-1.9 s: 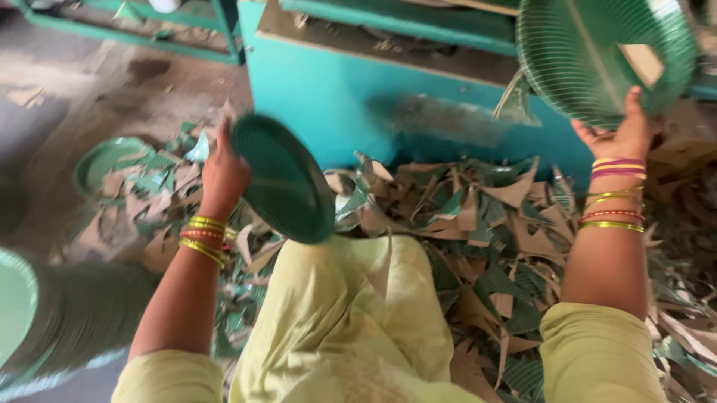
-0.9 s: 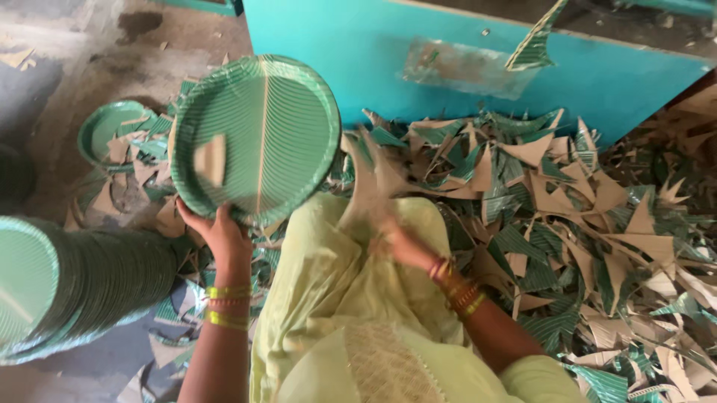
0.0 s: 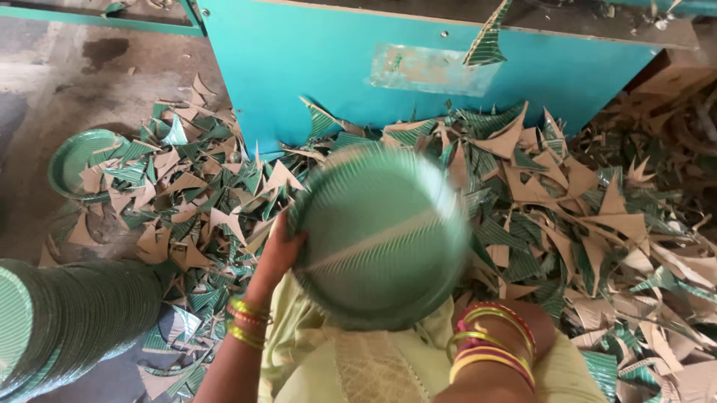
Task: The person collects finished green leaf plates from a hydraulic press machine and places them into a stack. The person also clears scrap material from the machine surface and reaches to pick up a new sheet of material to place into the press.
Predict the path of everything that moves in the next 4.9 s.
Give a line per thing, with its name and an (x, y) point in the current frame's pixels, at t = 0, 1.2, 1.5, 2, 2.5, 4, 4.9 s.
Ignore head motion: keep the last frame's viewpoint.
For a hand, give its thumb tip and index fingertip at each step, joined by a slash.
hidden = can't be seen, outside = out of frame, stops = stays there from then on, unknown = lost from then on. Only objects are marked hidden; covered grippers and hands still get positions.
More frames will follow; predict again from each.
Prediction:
green leaf plate: (379, 237) (357, 258) (355, 252) stops
green leaf plate: hidden hidden hidden hidden outside (208, 87) hidden
long green scrap strip: (487, 43) (493, 30) (523, 61) hidden hidden hidden hidden
left hand: (304, 230)/(294, 206) (295, 254)/(270, 234) (275, 238)/(240, 215) (340, 123)/(340, 100) outside (150, 89)/(134, 67) (187, 94)/(124, 86)
right hand: outside (523, 14)/(507, 27) (556, 80)/(546, 85) (612, 155)/(625, 173) (644, 7)/(664, 2) unknown

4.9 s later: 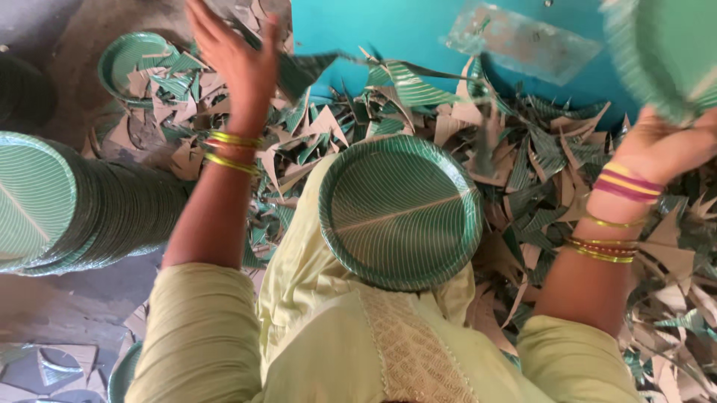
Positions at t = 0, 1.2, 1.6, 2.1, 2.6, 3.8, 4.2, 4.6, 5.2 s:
green leaf plate: (674, 47) (397, 218) (397, 224) stops
green leaf plate: hidden hidden hidden hidden hidden outside (488, 34) (391, 96) (457, 73)
left hand: (280, 25)/(220, 4) (333, 164)/(324, 173) (330, 168)/(324, 174) (316, 157)/(298, 143) outside (208, 54)/(206, 40) (200, 51)/(183, 60) (275, 44)/(289, 40) (297, 17)/(350, 25)
right hand: (710, 106)/outside (475, 211)/(477, 189) (473, 210)/(472, 190) (508, 207)/(515, 196) (685, 79)/(712, 58) outside (562, 78)/(581, 50) (477, 83)/(487, 54) (546, 92)/(555, 72)

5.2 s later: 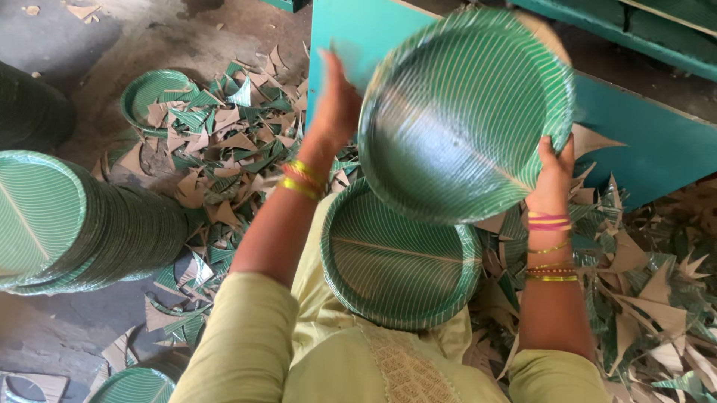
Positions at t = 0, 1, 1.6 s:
green leaf plate: (465, 115) (407, 231) (245, 196)
left hand: (325, 54)/(370, 65) (338, 213)/(322, 189) (179, 263)/(172, 267)
right hand: (547, 138)/(555, 121) (542, 226)/(526, 222) (307, 168)/(300, 167)

